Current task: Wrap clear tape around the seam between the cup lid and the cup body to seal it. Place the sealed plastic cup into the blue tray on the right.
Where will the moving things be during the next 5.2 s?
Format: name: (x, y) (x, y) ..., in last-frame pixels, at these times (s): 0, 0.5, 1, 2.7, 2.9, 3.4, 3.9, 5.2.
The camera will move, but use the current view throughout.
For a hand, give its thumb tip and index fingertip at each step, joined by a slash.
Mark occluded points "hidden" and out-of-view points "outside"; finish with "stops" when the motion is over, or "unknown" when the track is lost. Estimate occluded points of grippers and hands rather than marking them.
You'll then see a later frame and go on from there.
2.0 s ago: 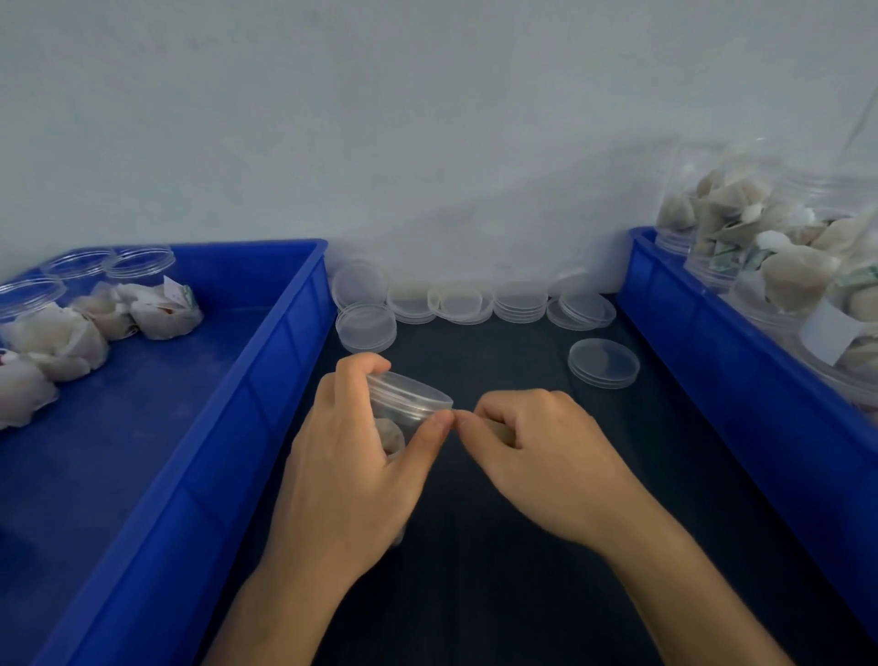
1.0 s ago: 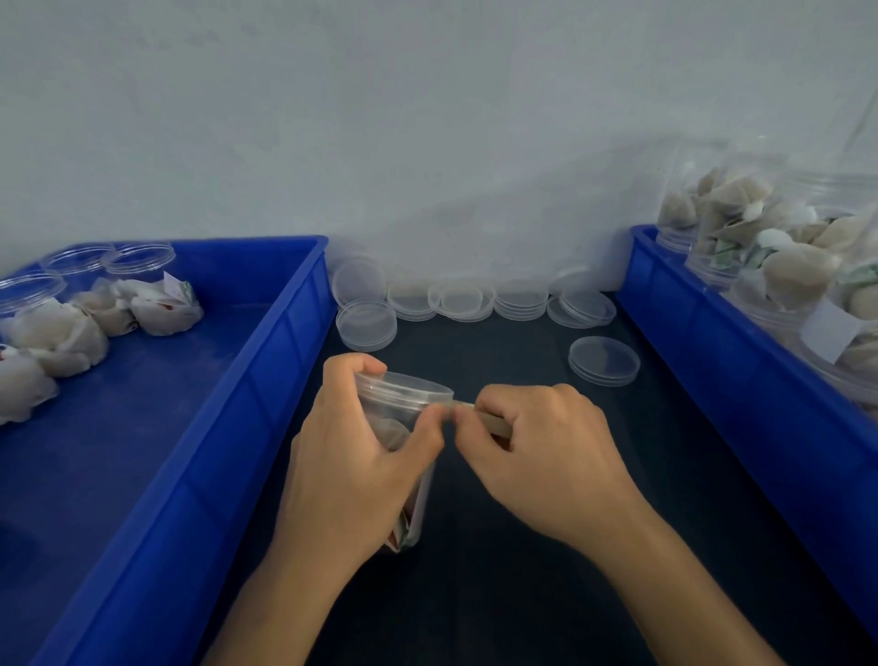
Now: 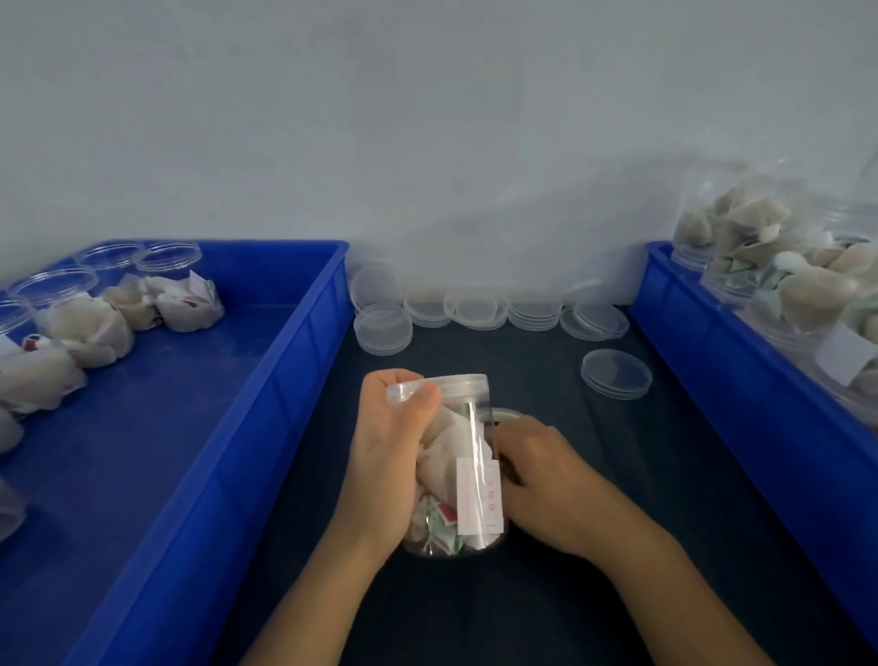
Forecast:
clear lidded cup of tea bags with white label: (447, 467) (443, 446) (450, 456) (458, 458) (459, 455) (468, 448) (864, 344) hidden
roll of clear tape: (508, 426) (518, 451) stops
left hand: (439, 395)/(431, 391) (444, 396)/(419, 373) (445, 397)/(426, 377) (422, 396)/(434, 355) (422, 398)/(429, 351) (441, 399)/(418, 340) (843, 395)/(770, 284) (845, 380)/(818, 315)
right hand: (478, 467)/(499, 485) (485, 387)/(479, 393) (477, 402)/(477, 372) (494, 390)/(495, 393) (498, 389)/(495, 390) (519, 370)/(524, 388) (795, 308)/outside outside

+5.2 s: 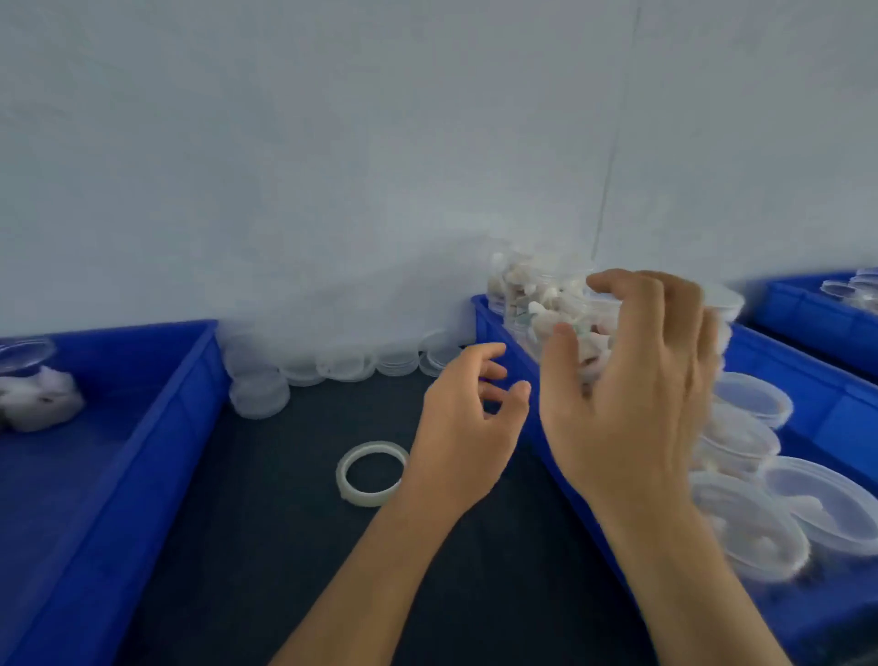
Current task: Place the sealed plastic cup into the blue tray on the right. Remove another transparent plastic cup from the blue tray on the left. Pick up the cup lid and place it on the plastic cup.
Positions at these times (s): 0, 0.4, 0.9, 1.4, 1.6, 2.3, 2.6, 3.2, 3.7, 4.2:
clear cup of tea bags with red tags: hidden outside outside outside outside (43, 363) (273, 474) (293, 462) (318, 443) (315, 441)
round clear plastic lid: (451, 401) (451, 401) (451, 401) (451, 401) (451, 401) (451, 401) (451, 401) (451, 401) (446, 403) (399, 363)
left hand: (521, 386)/(508, 349) (273, 522)/(276, 501) (201, 555)/(226, 504) outside outside outside (248, 479)/(255, 445) (321, 475)/(278, 444) (345, 475)/(303, 430) (339, 469)/(291, 425)
right hand: (575, 326)/(598, 290) (304, 545)/(308, 498) (185, 561)/(183, 501) outside outside (126, 396)/(53, 373) (308, 481)/(282, 468) (410, 419)/(402, 396) (435, 416)/(447, 408) (387, 364)/(395, 351)

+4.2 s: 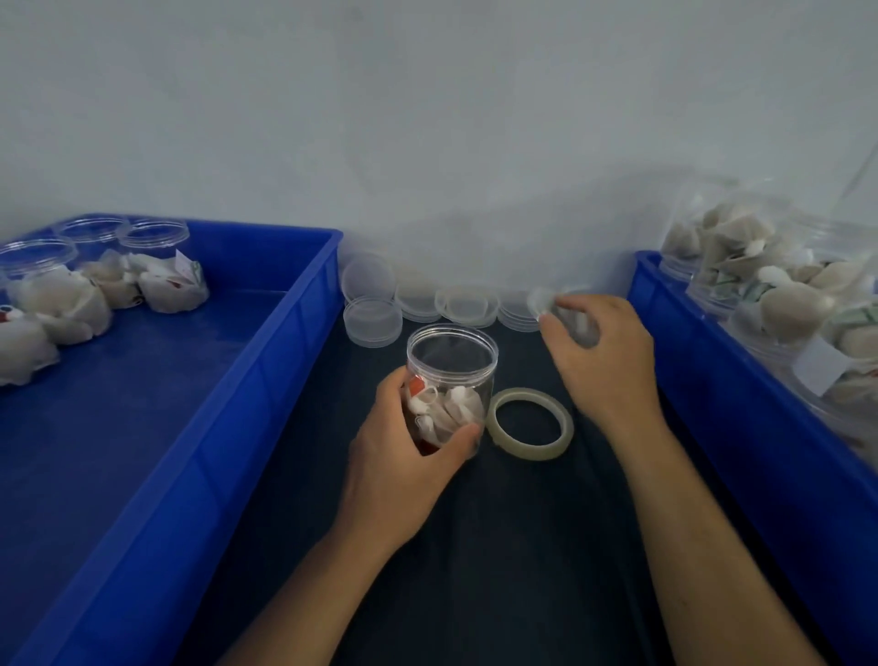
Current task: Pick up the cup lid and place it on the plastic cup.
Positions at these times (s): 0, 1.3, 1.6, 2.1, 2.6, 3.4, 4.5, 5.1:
roll of clear tape: (530, 423) (530, 423) (530, 423) (530, 423) (530, 423) (530, 423) (515, 423) (546, 366)
clear cup of tea bags with red tags: (449, 390) (438, 413) (454, 409) (459, 401) (446, 392) (445, 394) (426, 384) (427, 384)
round clear plastic lid: (564, 316) (468, 345) (485, 349) (505, 371) (491, 358) (471, 342) (432, 332) (428, 348)
left hand: (483, 434)/(432, 365) (405, 386)/(426, 408) (432, 399)/(439, 398) (476, 431)/(435, 370) (471, 424)/(419, 359) (447, 402)/(419, 363) (440, 398)/(399, 365) (447, 388)/(391, 335)
right hand: (547, 315)/(557, 299) (498, 368)/(460, 328) (490, 347)/(465, 324) (472, 324)/(476, 350) (483, 372)/(452, 317) (462, 356)/(448, 309) (511, 384)/(501, 379) (505, 392)/(523, 389)

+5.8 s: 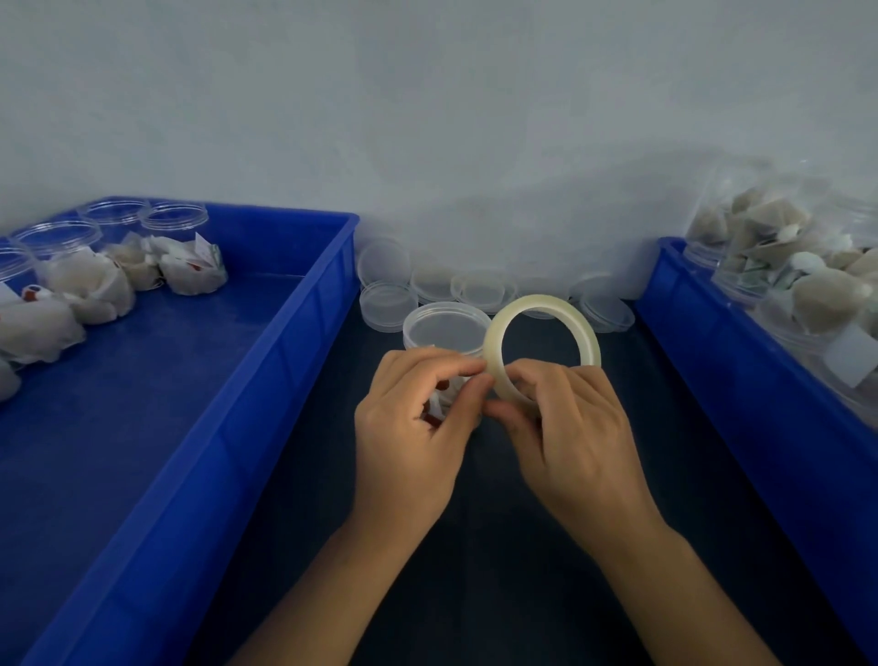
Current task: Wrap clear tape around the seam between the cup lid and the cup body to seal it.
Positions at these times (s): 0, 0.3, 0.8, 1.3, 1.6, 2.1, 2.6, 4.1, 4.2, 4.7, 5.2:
roll of clear tape: (542, 352) (531, 357) (543, 356) (522, 372) (535, 368) (553, 374) (540, 368) (505, 381) (504, 380) (492, 366) (496, 370)
clear cup of tea bags with red tags: (446, 371) (446, 371) (446, 371) (446, 371) (446, 371) (446, 371) (446, 371) (444, 377) (440, 381) (429, 410) (438, 426)
round clear plastic lid: (447, 330) (447, 330) (447, 330) (447, 330) (447, 330) (447, 330) (447, 330) (444, 335) (439, 337) (433, 351) (442, 357)
left hand: (482, 382)/(472, 363) (477, 376)/(470, 365) (473, 369)/(478, 369) (461, 363)/(457, 352) (480, 375)/(467, 352) (476, 382)/(456, 372) (453, 379)/(440, 362) (448, 365)/(438, 329) (442, 364)/(434, 329) (428, 355)/(425, 338) (425, 354)/(440, 357)
right hand: (495, 395)/(509, 383) (494, 404)/(503, 383) (504, 390)/(520, 377) (501, 391)/(507, 382) (505, 391)/(512, 384) (508, 384)/(524, 349) (502, 377)/(498, 386) (483, 364)/(502, 383) (473, 363)/(500, 372) (492, 363)/(494, 370) (492, 363)/(484, 351)

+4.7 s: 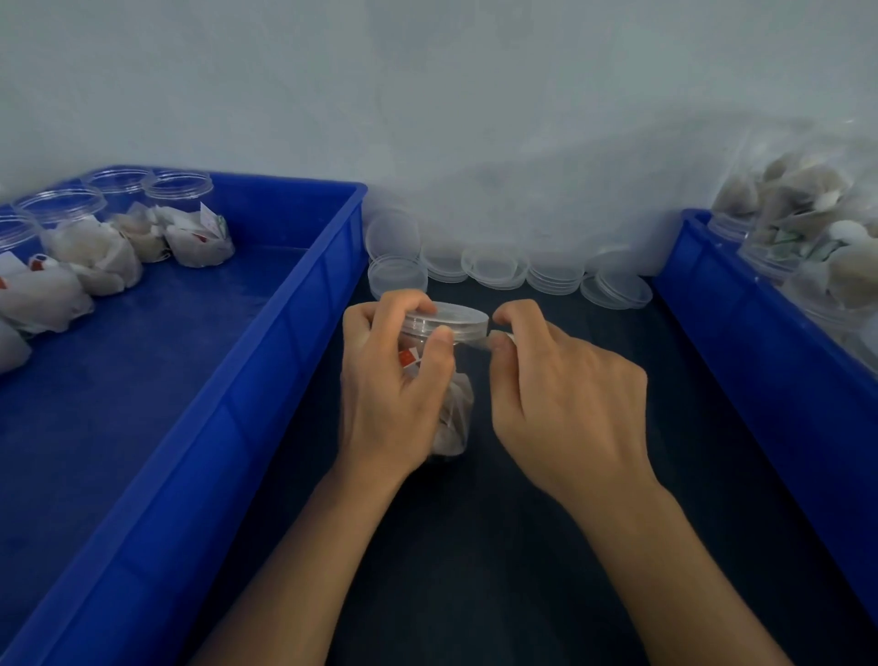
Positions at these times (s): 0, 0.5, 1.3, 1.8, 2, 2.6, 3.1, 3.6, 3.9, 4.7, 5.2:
roll of clear tape: (505, 339) (510, 343) (517, 350) (537, 371) (536, 374) (520, 366) (523, 369) (528, 376) (527, 376) (526, 374) (518, 365)
clear cup of tea bags with red tags: (439, 383) (448, 400) (449, 395) (444, 397) (442, 400) (444, 391) (447, 398) (451, 396) (449, 376) (448, 394) (439, 388)
round clear plastic lid: (443, 321) (453, 328) (457, 327) (455, 328) (456, 331) (457, 331) (460, 334) (469, 333) (462, 329) (463, 331) (452, 325)
left hand: (439, 327)/(435, 310) (435, 325)/(451, 328) (435, 317)/(442, 294) (417, 313)/(444, 299) (414, 316)/(445, 300) (467, 332)/(428, 284) (442, 325)/(441, 304) (457, 322)/(426, 299) (483, 336)/(428, 297) (457, 332)/(436, 313) (475, 329)/(428, 311)
right hand: (505, 335)/(507, 343) (505, 335)/(496, 324) (514, 347)/(491, 314) (504, 348)/(487, 322) (503, 351)/(489, 330) (506, 358)/(487, 323) (505, 353)/(484, 325) (503, 353)/(488, 345) (513, 355)/(486, 334) (505, 353)/(486, 327) (510, 356)/(488, 322)

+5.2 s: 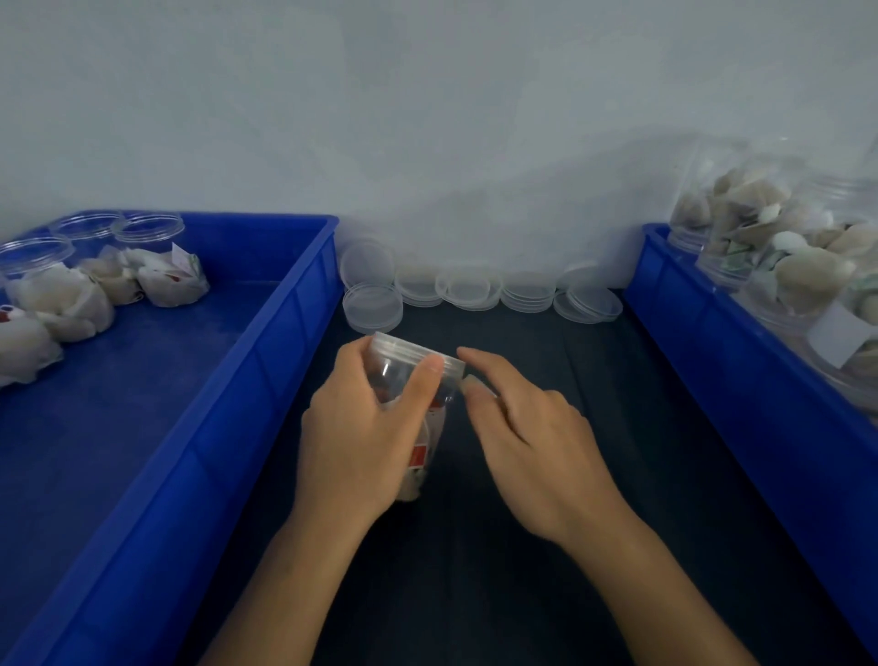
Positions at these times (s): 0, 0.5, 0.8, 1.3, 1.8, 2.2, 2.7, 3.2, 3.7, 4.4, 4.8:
roll of clear tape: (487, 390) (499, 396) (500, 392) (492, 388) (517, 401) (504, 405) (498, 391) (506, 404) (498, 400) (498, 390) (495, 385)
clear cup of tea bags with red tags: (409, 419) (415, 426) (424, 432) (421, 432) (420, 435) (416, 436) (413, 427) (415, 436) (422, 431) (423, 436) (423, 428)
round clear plastic lid: (418, 356) (425, 361) (434, 363) (427, 363) (426, 364) (427, 367) (422, 360) (427, 365) (432, 364) (428, 364) (436, 361)
left hand: (440, 359)/(397, 342) (426, 364)/(412, 357) (422, 356)/(428, 372) (445, 370)/(411, 325) (430, 368)/(412, 334) (425, 371)/(401, 316) (429, 370)/(411, 330) (421, 371)/(418, 348) (454, 375)/(409, 320) (432, 368)/(414, 323) (461, 378)/(406, 321)
right hand: (477, 382)/(456, 349) (476, 379)/(460, 348) (477, 379)/(459, 351) (484, 388)/(458, 352) (483, 385)/(466, 347) (473, 392)/(464, 371) (482, 389)/(462, 361) (478, 388)/(461, 364) (472, 385)/(457, 358) (479, 381)/(459, 354) (488, 379)/(465, 359)

